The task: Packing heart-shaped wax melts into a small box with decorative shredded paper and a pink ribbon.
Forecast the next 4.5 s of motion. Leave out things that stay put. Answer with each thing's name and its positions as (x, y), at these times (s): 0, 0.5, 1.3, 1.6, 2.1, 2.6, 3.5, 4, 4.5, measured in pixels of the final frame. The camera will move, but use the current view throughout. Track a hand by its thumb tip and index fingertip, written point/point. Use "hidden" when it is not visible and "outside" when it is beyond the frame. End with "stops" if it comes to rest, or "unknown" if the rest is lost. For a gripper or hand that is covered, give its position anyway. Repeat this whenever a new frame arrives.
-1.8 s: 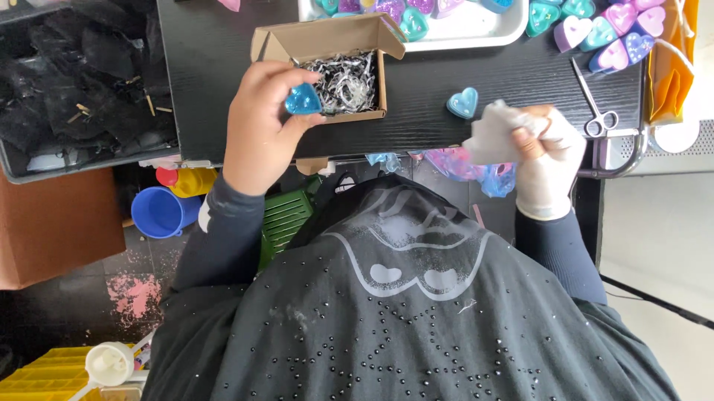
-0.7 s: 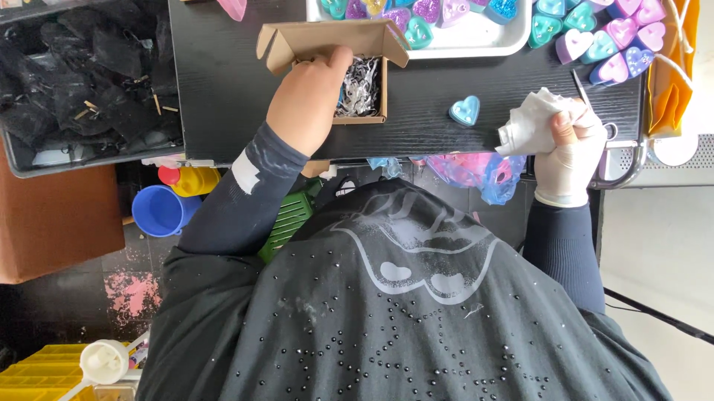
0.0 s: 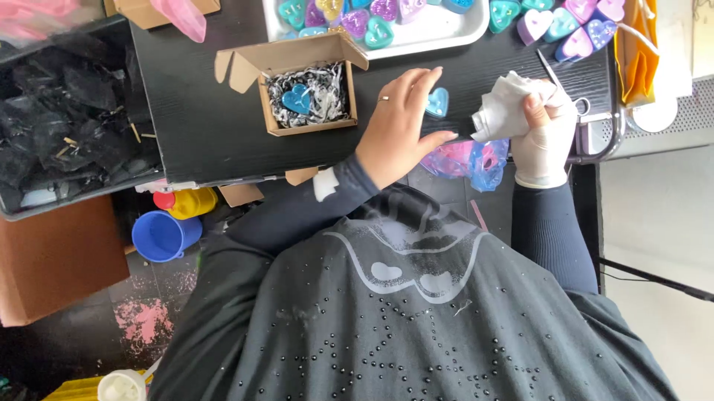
light blue heart wax melt: (437, 102) (441, 117) (414, 138) (416, 141) (430, 146) (427, 153) (373, 141) (397, 194) (385, 166)
white paper tissue: (503, 108) (470, 109) (424, 131) (423, 163) (421, 160) (429, 179) (447, 101) (458, 101) (458, 101)
left hand: (449, 136)/(440, 73) (441, 138)/(441, 73) (422, 158)/(375, 82) (421, 167)/(414, 117) (426, 167)/(430, 126) (416, 176)/(436, 135) (355, 151)/(390, 127) (391, 211)/(409, 176) (302, 155)/(254, 118)
right hand: (532, 99)/(526, 92) (485, 99)/(484, 101) (422, 143)/(424, 131) (410, 176)/(414, 170) (443, 150)/(419, 112) (434, 151)/(429, 149) (432, 124)/(448, 76) (408, 225)/(379, 174) (382, 197)/(372, 151)

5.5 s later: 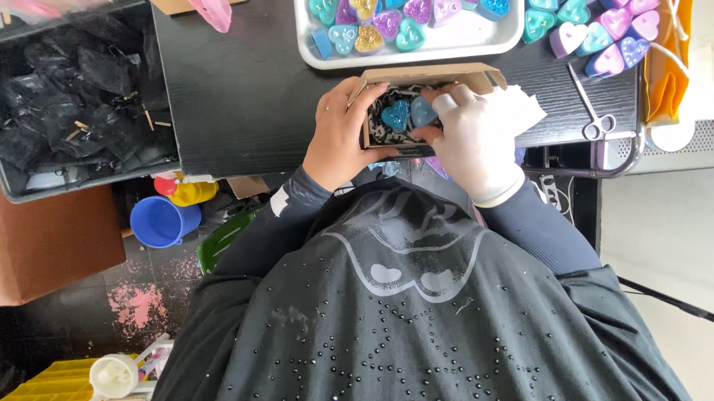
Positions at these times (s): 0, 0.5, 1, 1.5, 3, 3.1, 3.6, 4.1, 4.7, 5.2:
dark blue glitter heart wax melt: (395, 115) (395, 115) (395, 115) (395, 115) (410, 149) hidden hidden hidden hidden hidden
light blue heart wax melt: (423, 111) (423, 115) (423, 115) (424, 115) (437, 148) hidden hidden hidden hidden hidden
small brown cardboard box: (413, 109) (413, 110) (414, 109) (414, 109) (430, 131) (434, 133) (435, 151) (423, 149) (422, 156) (422, 156)
left hand: (394, 153)/(383, 86) (395, 155)/(382, 86) (397, 156)/(382, 84) (400, 153)/(382, 83) (404, 176)/(372, 99) (399, 169)/(373, 107) (412, 201)/(390, 133) (400, 180)/(346, 106) (396, 190)/(359, 140) (398, 191)/(358, 144)
right hand: (417, 132)/(429, 90) (416, 138)/(431, 102) (423, 130)/(434, 108) (444, 131)/(455, 113) (431, 182)/(467, 98) (437, 181)/(474, 106) (443, 164)/(485, 137) (523, 161)/(488, 105) (500, 172)/(473, 138) (494, 163)/(471, 132)

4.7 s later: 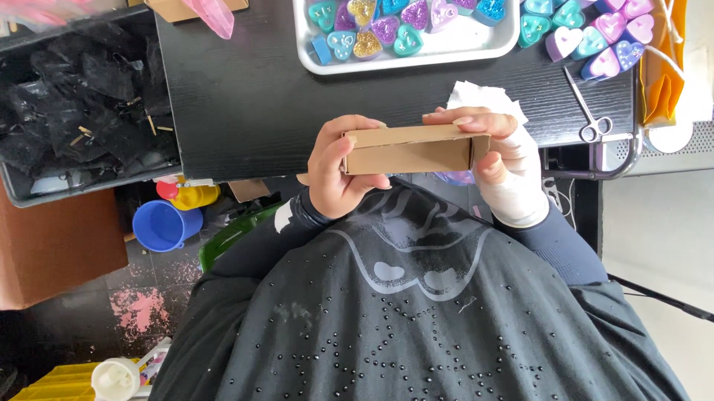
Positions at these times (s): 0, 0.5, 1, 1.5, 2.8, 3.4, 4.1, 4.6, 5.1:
small brown cardboard box: (413, 149) (413, 149) (413, 150) (412, 171) (411, 107) (416, 111) (416, 101) stops
left hand: (390, 185)/(351, 134) (392, 186)/(349, 139) (390, 187)/(358, 143) (389, 207)/(363, 178) (393, 150)/(367, 82) (394, 151)/(376, 83) (396, 141)/(378, 76) stops
right hand: (489, 163)/(463, 131) (483, 154)/(461, 126) (478, 172)/(460, 146) (427, 197)/(451, 184) (472, 179)/(472, 176) (480, 169)/(479, 167) (476, 164)/(477, 157) (470, 157)/(474, 149) (473, 158)/(470, 156)

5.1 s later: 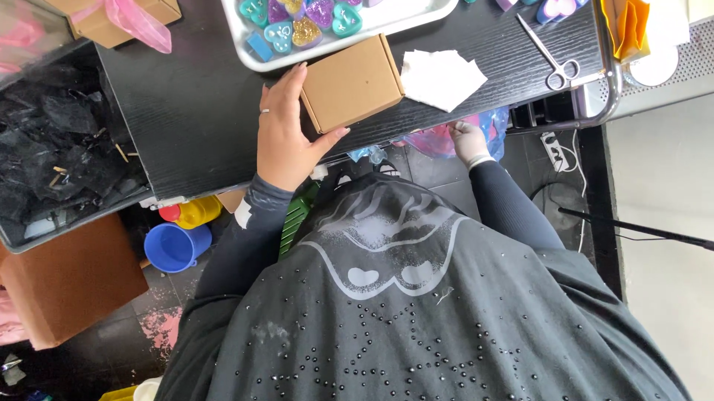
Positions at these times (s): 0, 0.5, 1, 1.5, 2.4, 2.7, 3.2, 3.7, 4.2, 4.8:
small brown cardboard box: (350, 84) (348, 88) (348, 88) (348, 88) (348, 88) (348, 88) (348, 88) (348, 88) (348, 88) (344, 99)
long pink ribbon: hidden hidden (451, 185) (412, 149) (335, 175) (374, 180) (354, 160) (298, 212) (355, 198) (257, 178)
left hand: (344, 129)/(300, 68) (352, 150)/(344, 133) (448, 176)/(461, 166) (422, 171)/(415, 162) (198, 167)/(218, 155) (369, 184)/(367, 151) (237, 160)/(231, 178) (58, 237)/(82, 244) (296, 195)/(293, 192) (333, 143)/(354, 139)
right hand: (452, 127)/(449, 126) (475, 141)/(481, 133) (463, 191)/(467, 188) (436, 211)/(433, 97) (450, 189)/(455, 181) (401, 193)/(407, 181) (483, 169)/(483, 166) (510, 164)/(506, 156) (382, 130)/(371, 74) (361, 149)/(376, 80)

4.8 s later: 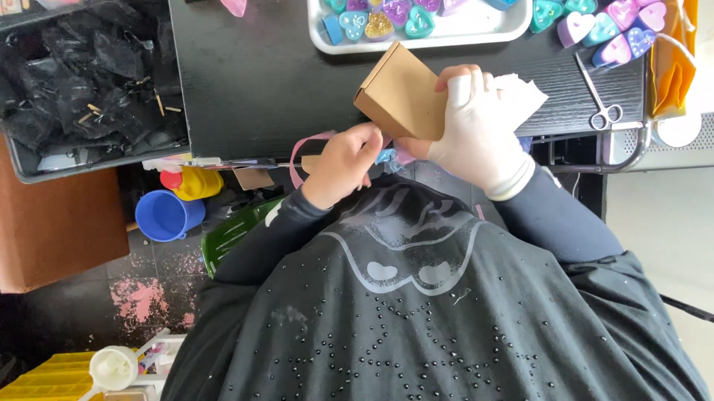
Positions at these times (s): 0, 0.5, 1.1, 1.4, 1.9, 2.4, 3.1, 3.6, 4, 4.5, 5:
small brown cardboard box: (404, 97) (411, 137) (410, 110) (419, 108) (415, 106) (408, 78) (428, 119) (418, 113) (420, 108) (422, 111) (407, 113)
long pink ribbon: (298, 156) (318, 170) (341, 185) (338, 188) (376, 125) (406, 129) (452, 135) (474, 104) (482, 115) (481, 111) (470, 112)
left hand: (380, 137)/(397, 139) (385, 145)/(398, 149) (394, 112)/(403, 113) (405, 112)/(392, 95) (371, 114)/(358, 76) (477, 146)/(506, 93) (435, 175)/(422, 71) (404, 166)/(449, 94) (414, 169)/(458, 110) (428, 166)/(458, 115) (409, 168)/(442, 124)
right hand: (407, 148)/(440, 86) (486, 127)/(437, 85) (431, 123)/(436, 66) (427, 125)/(450, 53) (428, 133)/(471, 51) (418, 127)/(416, 95) (476, 79)/(428, 82) (518, 61)/(452, 71) (529, 81)/(473, 72) (551, 71)/(474, 68) (574, 74)/(475, 86)

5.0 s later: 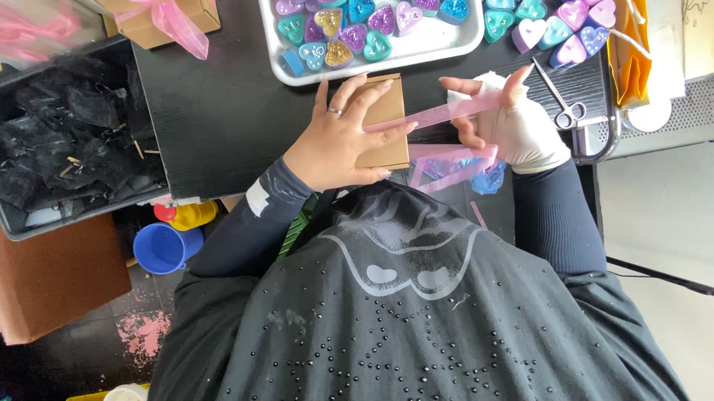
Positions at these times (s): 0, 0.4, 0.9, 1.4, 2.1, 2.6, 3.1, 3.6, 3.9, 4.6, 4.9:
small brown cardboard box: (377, 121) (373, 122) (376, 120) (377, 119) (375, 116) (373, 112) (377, 101) (383, 111) (383, 113) (398, 113) (397, 112)
long pink ribbon: (437, 115) (434, 115) (432, 110) (444, 147) (456, 144) (406, 132) (352, 181) (351, 148) (368, 168) (402, 119) (402, 125)
left hand: (386, 175)/(411, 129) (377, 174)/(404, 131) (380, 176)/(409, 120) (381, 175)/(407, 119) (380, 172)/(406, 115) (393, 169)/(401, 113) (394, 130)/(409, 99) (384, 119)/(382, 70) (380, 116)/(388, 75) (376, 130)/(375, 122) (375, 126)/(372, 121)
right hand: (528, 69)/(441, 88) (512, 78)/(456, 96) (491, 79)/(462, 82) (491, 153)/(494, 126) (515, 167)/(520, 146) (393, 149)/(390, 152) (349, 189)/(359, 178) (416, 108)/(406, 72) (408, 148)/(405, 126) (441, 116)/(438, 103) (430, 137)/(442, 129)

